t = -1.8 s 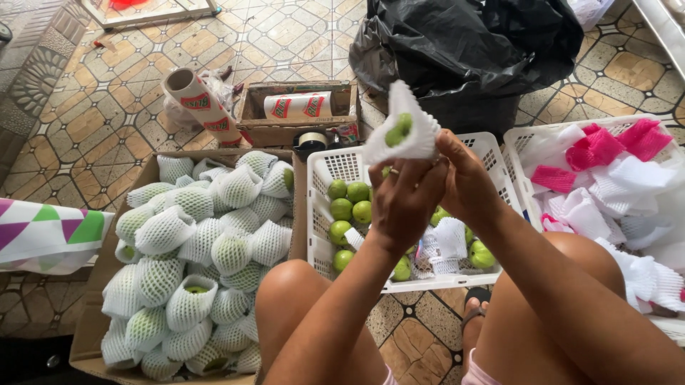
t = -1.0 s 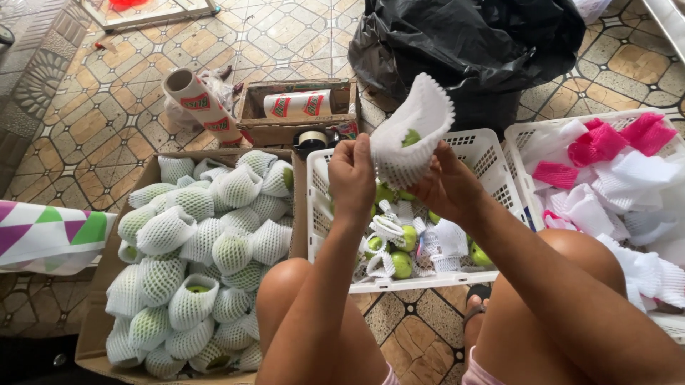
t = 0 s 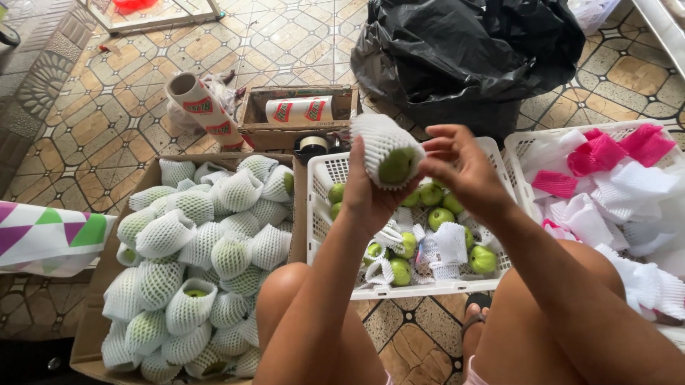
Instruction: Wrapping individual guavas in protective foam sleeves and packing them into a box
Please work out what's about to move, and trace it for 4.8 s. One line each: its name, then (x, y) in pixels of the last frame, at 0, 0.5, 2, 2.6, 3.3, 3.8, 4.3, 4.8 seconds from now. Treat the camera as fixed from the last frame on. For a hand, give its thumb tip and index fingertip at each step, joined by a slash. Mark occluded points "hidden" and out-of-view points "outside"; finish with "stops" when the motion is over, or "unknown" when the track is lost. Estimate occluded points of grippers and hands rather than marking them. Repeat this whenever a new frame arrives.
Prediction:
green guava in white foam sleeve: (387, 153) (406, 145) (411, 143) (374, 137) (355, 137) (349, 136) (350, 115) (391, 134)
scissors with blue and pink handles: hidden hidden hidden hidden (425, 240) (429, 206) (436, 147) (418, 178)
left hand: (350, 129)/(394, 146) (413, 159)/(375, 129) (410, 152)/(392, 127) (339, 132)/(365, 132) (309, 134)/(325, 120) (293, 131)/(344, 123) (323, 129)/(363, 129) (345, 135)/(394, 146)
right hand: (419, 168)/(427, 133) (402, 167)/(415, 114) (400, 164)/(431, 121) (434, 147)/(428, 143) (421, 250)/(428, 247) (432, 227)/(432, 230) (474, 158)/(464, 153) (430, 179)/(425, 172)

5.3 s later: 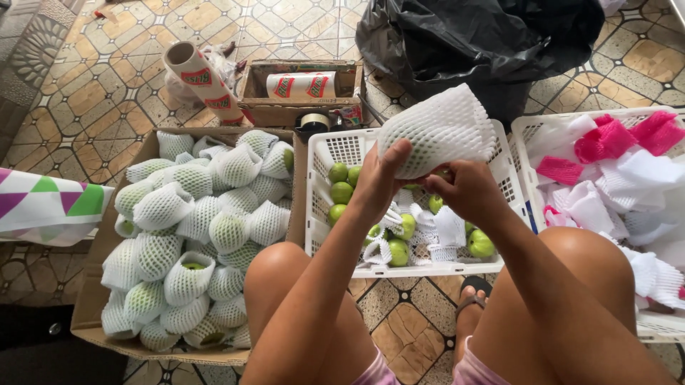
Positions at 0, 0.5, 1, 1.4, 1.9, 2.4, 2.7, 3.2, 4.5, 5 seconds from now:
green guava in white foam sleeve: (430, 135) (417, 131) (420, 147) (423, 141) (390, 127) (353, 120) (344, 116) (349, 117) (376, 122) (363, 122)
scissors with blue and pink handles: (481, 134) (552, 98) (526, 93) (548, 94) (504, 102) (433, 164) (428, 176) (415, 193) (415, 165) (408, 161)
left hand: (406, 137)/(414, 131) (411, 137)/(396, 126) (400, 128)/(385, 118) (393, 131)/(397, 132) (355, 112)/(367, 118) (328, 103)/(322, 103) (332, 106)/(314, 105) (302, 112)/(332, 119) (389, 129)/(346, 96) (367, 116)/(334, 100)
right hand: (420, 181)/(430, 182) (488, 127)/(502, 116) (463, 143)/(485, 123) (469, 137)/(495, 118) (456, 150)/(467, 136) (444, 207)/(422, 202) (447, 224)/(421, 223) (421, 241)/(415, 235) (416, 207)/(409, 206) (405, 206)/(414, 212)

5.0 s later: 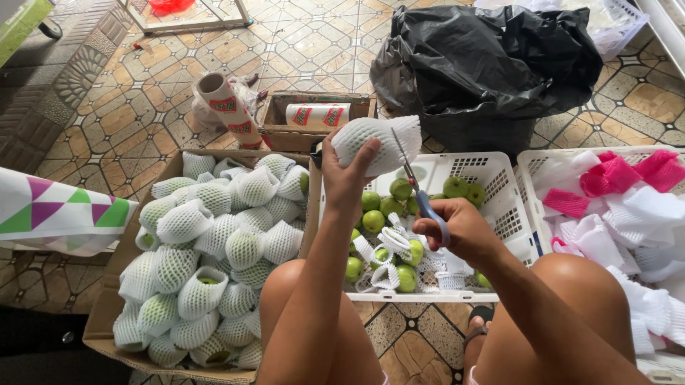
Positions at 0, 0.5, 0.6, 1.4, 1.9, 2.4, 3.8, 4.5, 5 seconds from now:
green guava in white foam sleeve: (372, 145) (381, 148) (376, 147) (368, 146) (393, 156) (391, 152) (378, 151) (336, 135) (358, 139)
scissors with blue and pink handles: (414, 184) (420, 183) (416, 180) (419, 195) (428, 182) (428, 178) (427, 185) (406, 217) (411, 193)
left hand: (376, 141)/(346, 125) (385, 144)/(358, 128) (378, 141)/(353, 128) (364, 138)/(341, 131) (396, 153)/(369, 134) (391, 149)/(366, 133) (376, 145)/(353, 134) (329, 128)/(308, 128) (364, 139)/(329, 122)
right hand: (410, 227)/(419, 233) (417, 223)/(424, 231) (415, 226)/(424, 232) (433, 243)/(421, 243) (424, 226)/(421, 227) (425, 218)/(428, 227) (436, 221)/(419, 230) (419, 261)/(421, 257) (413, 229)/(411, 236)

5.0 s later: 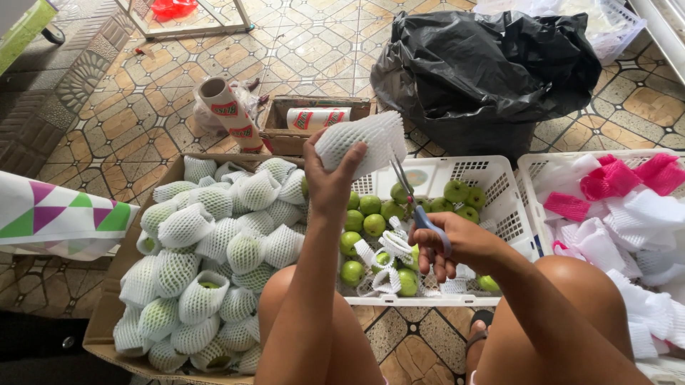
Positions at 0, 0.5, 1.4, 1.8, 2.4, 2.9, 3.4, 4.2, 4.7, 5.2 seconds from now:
green guava in white foam sleeve: (356, 145) (380, 157) (371, 160) (373, 163) (354, 148) (360, 150) (376, 159) (378, 161) (379, 170) (381, 173)
scissors with blue and pink handles: (410, 199) (413, 199) (411, 194) (411, 195) (423, 207) (426, 202) (425, 194) (421, 190) stops
left hand: (362, 145)/(327, 128) (387, 154)/(353, 131) (368, 150)/(351, 145) (368, 152)/(350, 142) (336, 139)/(328, 145) (338, 136)/(334, 133) (361, 148)/(352, 135) (374, 159)/(359, 135) (382, 173)/(367, 140) (389, 180)/(374, 145)
right hand: (413, 235)/(411, 241) (409, 223)/(408, 235) (410, 228)/(416, 239) (409, 229)/(414, 239) (438, 255)/(437, 254) (439, 250)/(439, 248) (433, 242)/(430, 240) (424, 233)/(423, 238) stops

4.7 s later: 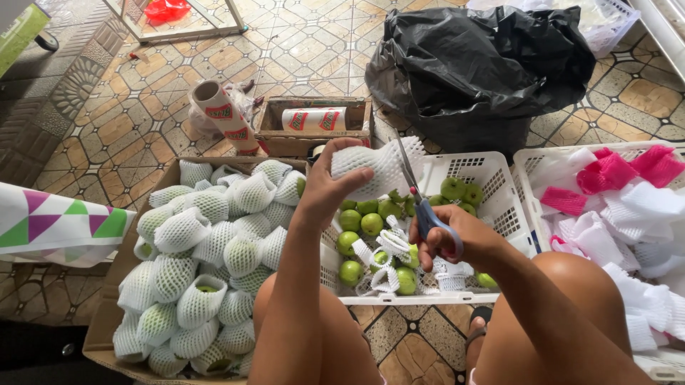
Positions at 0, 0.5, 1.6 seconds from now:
green guava in white foam sleeve: (372, 171) (374, 174) (384, 192)
left hand: (375, 174)/(360, 142) (381, 181)/(367, 146) (385, 208)/(383, 167)
right hand: (422, 234)/(415, 240) (422, 234)/(421, 239) (440, 237)/(424, 244)

